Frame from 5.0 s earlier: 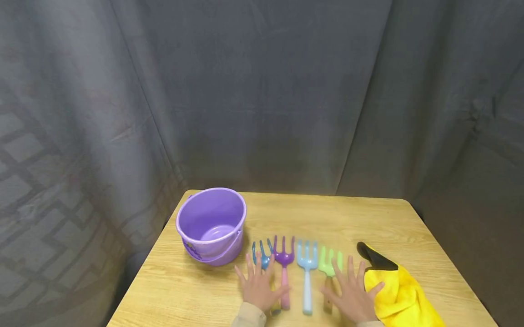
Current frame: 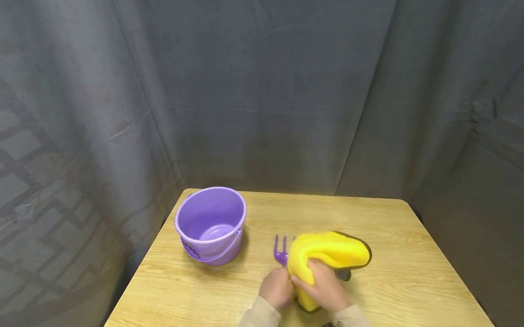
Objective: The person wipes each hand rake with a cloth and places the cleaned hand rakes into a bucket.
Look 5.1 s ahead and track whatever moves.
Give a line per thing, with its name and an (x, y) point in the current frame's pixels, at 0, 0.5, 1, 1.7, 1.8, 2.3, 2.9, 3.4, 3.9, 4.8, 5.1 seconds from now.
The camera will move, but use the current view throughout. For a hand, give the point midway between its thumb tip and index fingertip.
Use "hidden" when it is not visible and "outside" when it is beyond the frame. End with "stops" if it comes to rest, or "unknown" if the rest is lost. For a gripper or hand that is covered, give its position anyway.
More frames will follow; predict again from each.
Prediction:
blue hand rake with yellow handle: hidden hidden hidden hidden hidden (302, 268) (306, 261) (305, 259) (303, 262) (300, 255) (301, 252)
yellow cloth with dark gray backing: (322, 253) (324, 248) (324, 244) (320, 243) (319, 242) (322, 242) (326, 242) (329, 244) (334, 245) (362, 241) (363, 233)
left hand: (297, 282) (297, 283) (297, 277) (301, 276) (301, 276) (301, 279) (302, 280) (302, 280) (299, 285) (290, 273) (290, 268)
right hand: (297, 275) (297, 264) (300, 257) (310, 251) (312, 250) (319, 247) (325, 246) (333, 245) (342, 243) (366, 237) (359, 236)

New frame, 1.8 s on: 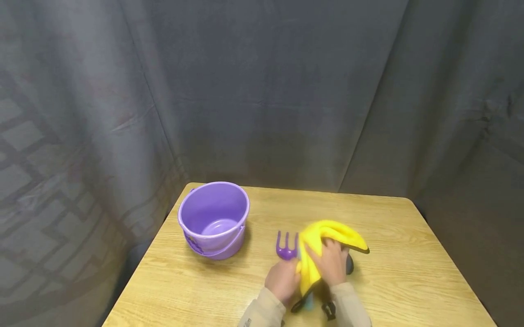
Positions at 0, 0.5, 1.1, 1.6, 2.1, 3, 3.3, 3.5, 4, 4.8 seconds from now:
blue hand rake with yellow handle: hidden (304, 265) (308, 258) (307, 256) (305, 259) (302, 252) (303, 249) (303, 249) (300, 255) (302, 260)
yellow cloth with dark gray backing: (322, 240) (324, 240) (328, 240) (331, 242) (336, 243) (365, 239) (366, 232) (363, 226) (330, 226) (317, 230)
left hand: (302, 273) (302, 276) (303, 277) (303, 277) (300, 281) (292, 269) (292, 265) (293, 264) (298, 258) (300, 272)
right hand: (314, 247) (321, 244) (327, 243) (335, 243) (345, 241) (369, 236) (362, 234) (352, 231) (314, 244) (303, 246)

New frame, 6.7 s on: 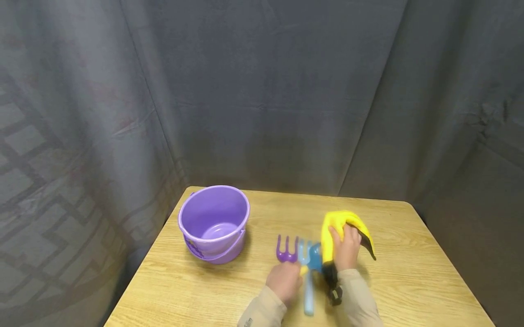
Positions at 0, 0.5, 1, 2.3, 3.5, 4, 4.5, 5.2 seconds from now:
blue hand rake with yellow handle: (314, 260) (312, 264) (307, 260) (297, 256) (301, 261) (308, 260) stops
yellow cloth with dark gray backing: (336, 228) (343, 229) (358, 232) (320, 231) (318, 228) (322, 228) (324, 230) (325, 236)
left hand: (304, 281) (301, 284) (295, 278) (296, 265) (299, 274) (301, 277) stops
right hand: (339, 231) (347, 231) (365, 232) (315, 245) (310, 240) (320, 237) (324, 237) (333, 233)

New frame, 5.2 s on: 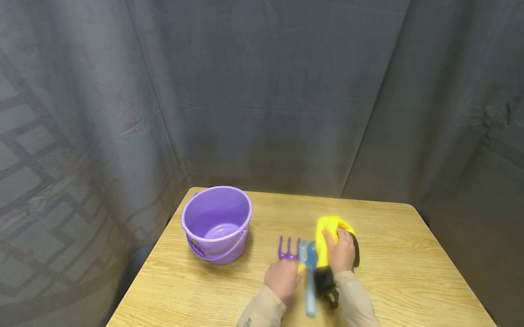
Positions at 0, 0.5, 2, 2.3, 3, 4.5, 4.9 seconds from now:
blue hand rake with yellow handle: (310, 259) (309, 259) (310, 246) (313, 245) (313, 246) (314, 259) (311, 255)
yellow cloth with dark gray backing: (327, 237) (334, 238) (324, 254) (318, 258) (316, 260) (338, 245) (353, 242)
left hand: (302, 280) (300, 279) (306, 259) (307, 266) (308, 269) (309, 282) (305, 278)
right hand: (335, 234) (345, 232) (341, 234) (334, 238) (329, 240) (356, 233) (377, 234)

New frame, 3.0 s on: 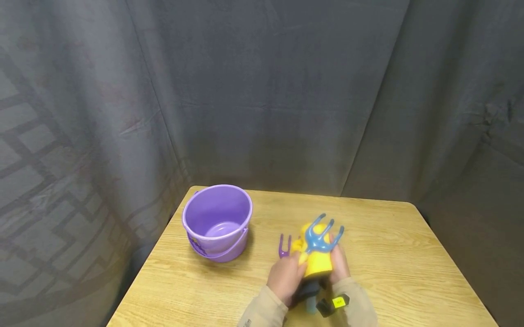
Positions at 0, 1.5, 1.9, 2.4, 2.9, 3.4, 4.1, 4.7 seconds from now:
blue hand rake with yellow handle: (314, 244) (314, 257) (311, 253) (311, 247) (314, 245) (317, 248) (317, 248) (314, 255)
yellow cloth with dark gray backing: (316, 258) (338, 243) (353, 240) (341, 248) (321, 258) (316, 261) (319, 262) (331, 249)
left hand: (308, 267) (309, 279) (305, 276) (306, 267) (307, 268) (309, 271) (309, 273) (307, 279)
right hand: (330, 238) (356, 231) (377, 232) (359, 233) (336, 235) (325, 242) (332, 239) (348, 233)

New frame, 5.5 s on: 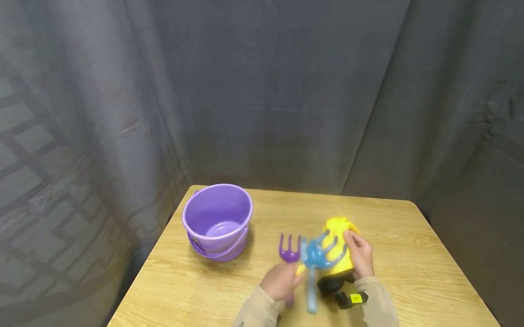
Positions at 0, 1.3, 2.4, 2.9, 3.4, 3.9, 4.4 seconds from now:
yellow cloth with dark gray backing: (337, 249) (343, 241) (317, 260) (319, 261) (320, 261) (334, 249) (338, 248)
left hand: (306, 282) (305, 270) (308, 271) (309, 272) (311, 271) (308, 278) (309, 280)
right hand: (350, 234) (361, 235) (332, 238) unknown

